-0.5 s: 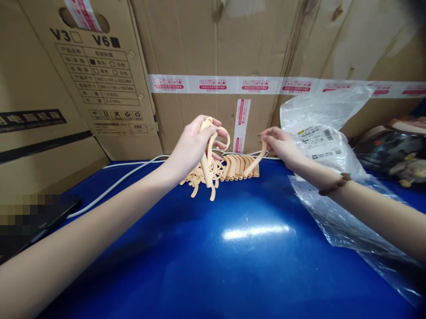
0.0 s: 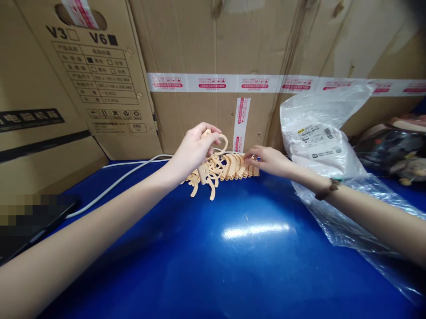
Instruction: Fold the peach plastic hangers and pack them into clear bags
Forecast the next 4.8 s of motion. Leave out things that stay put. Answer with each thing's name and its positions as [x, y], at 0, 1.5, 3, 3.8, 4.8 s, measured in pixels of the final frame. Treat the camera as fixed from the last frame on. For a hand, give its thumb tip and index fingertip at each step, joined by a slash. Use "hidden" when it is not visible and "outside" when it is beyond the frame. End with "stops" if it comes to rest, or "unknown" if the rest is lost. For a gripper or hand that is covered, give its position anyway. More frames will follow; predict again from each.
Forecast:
peach plastic hanger arm: [203, 164] [235, 156] [267, 164] [271, 160] [243, 150]
peach plastic hanger hook: [224, 139] [224, 176] [278, 221] [297, 228] [204, 197]
left hand: [218, 136]/[222, 135] [221, 166]/[225, 167] [188, 161]/[186, 158] [200, 157]/[198, 158] [215, 180]/[217, 182]
right hand: [247, 160]/[246, 160] [234, 152]/[231, 159] [269, 150]/[265, 146] [272, 143]/[266, 140] [262, 151]/[265, 146]

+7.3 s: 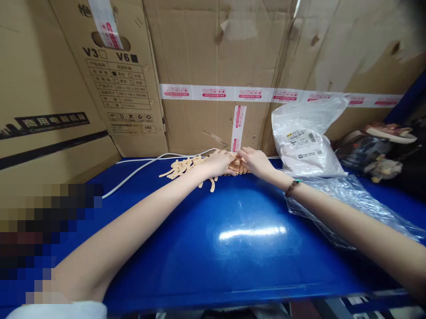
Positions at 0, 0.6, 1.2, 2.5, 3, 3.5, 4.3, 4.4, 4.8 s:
left hand: [236, 174]/[233, 164] [227, 173]/[223, 170] [227, 175]/[226, 167] [224, 205]/[222, 184] [202, 184]/[205, 179] [213, 192]/[215, 187] [223, 210]/[221, 190] stops
right hand: [242, 159]/[239, 160] [245, 163]/[242, 161] [247, 168]/[245, 157] [227, 200]/[224, 190] stops

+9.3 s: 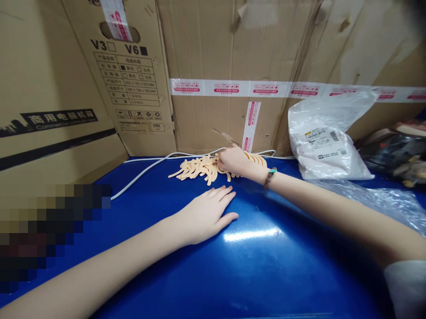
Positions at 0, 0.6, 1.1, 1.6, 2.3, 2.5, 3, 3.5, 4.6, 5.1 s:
peach plastic hanger arm: [268, 164] [268, 164] [268, 164] [268, 164] [268, 164] [268, 164] [267, 165] hidden [241, 227] [240, 227]
peach plastic hanger hook: [218, 159] [226, 146] [256, 202] [250, 197] [247, 188] [246, 187] [248, 189] [229, 172] [245, 182] [252, 176]
left hand: [239, 216]/[236, 194] [239, 215]/[236, 194] [247, 217]/[245, 194] [252, 222]/[246, 216] [248, 214]/[236, 218] [246, 212]/[237, 217] [246, 213]/[237, 216] [232, 187]/[225, 194] [240, 201]/[236, 205] [246, 212]/[247, 199]
right hand: [219, 160]/[223, 161] [231, 144]/[233, 148] [254, 193]/[251, 195] [250, 193]/[247, 194] [253, 191]/[242, 180] [267, 171]/[259, 157] [268, 173]/[262, 164] [281, 167]/[269, 160] [249, 204]/[235, 191] [255, 176]/[247, 176]

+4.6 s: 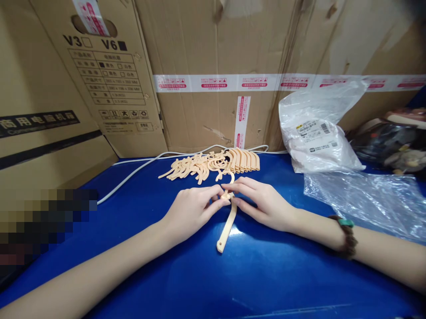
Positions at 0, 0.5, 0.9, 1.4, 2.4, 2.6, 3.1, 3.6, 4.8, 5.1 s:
peach plastic hanger arm: [228, 226] [227, 226] [222, 236] [212, 232] [218, 206] [218, 208] [217, 206] [220, 206] [216, 206] [216, 207]
peach plastic hanger hook: [232, 180] [240, 173] [237, 177] [241, 173] [240, 175] [240, 174] [240, 174] [239, 178] [249, 172] [246, 176]
left hand: [227, 199]/[223, 204] [232, 211]/[236, 196] [237, 219]/[228, 207] [228, 212]/[232, 197] [223, 209]/[223, 207] [223, 208]/[221, 209] [225, 207]/[221, 210] [225, 207]/[222, 212] [222, 207]/[214, 214] [223, 210]/[216, 215]
right hand: [235, 202]/[221, 189] [242, 173]/[235, 174] [235, 186]/[238, 187] [235, 188]/[237, 185] [234, 188]/[237, 187] [234, 189]/[237, 187] [234, 189]/[236, 187] [232, 191]/[235, 191] [238, 184]/[248, 179] [234, 193]/[243, 183]

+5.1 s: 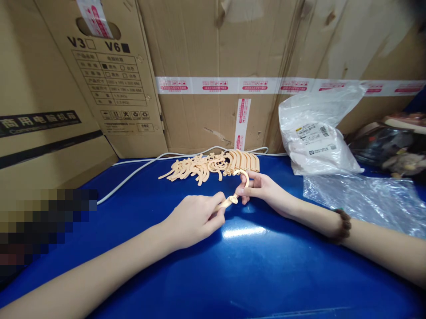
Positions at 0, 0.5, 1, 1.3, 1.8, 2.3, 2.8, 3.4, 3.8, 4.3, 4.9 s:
left hand: [223, 212]/[216, 216] [224, 211]/[218, 215] [228, 212]/[225, 214] [228, 214]/[226, 215] [230, 216]/[226, 216] [230, 217]/[225, 219] [229, 218]/[223, 220] [230, 216]/[224, 218] [229, 213]/[224, 217] stops
right hand: [235, 195]/[243, 185] [237, 188]/[235, 177] [237, 195]/[233, 183] [237, 196]/[231, 185] [236, 197]/[230, 186] [235, 198]/[229, 187] [234, 197]/[229, 187] [236, 195]/[230, 184] [236, 195]/[237, 186] [236, 198]/[245, 190] [236, 199]/[248, 192]

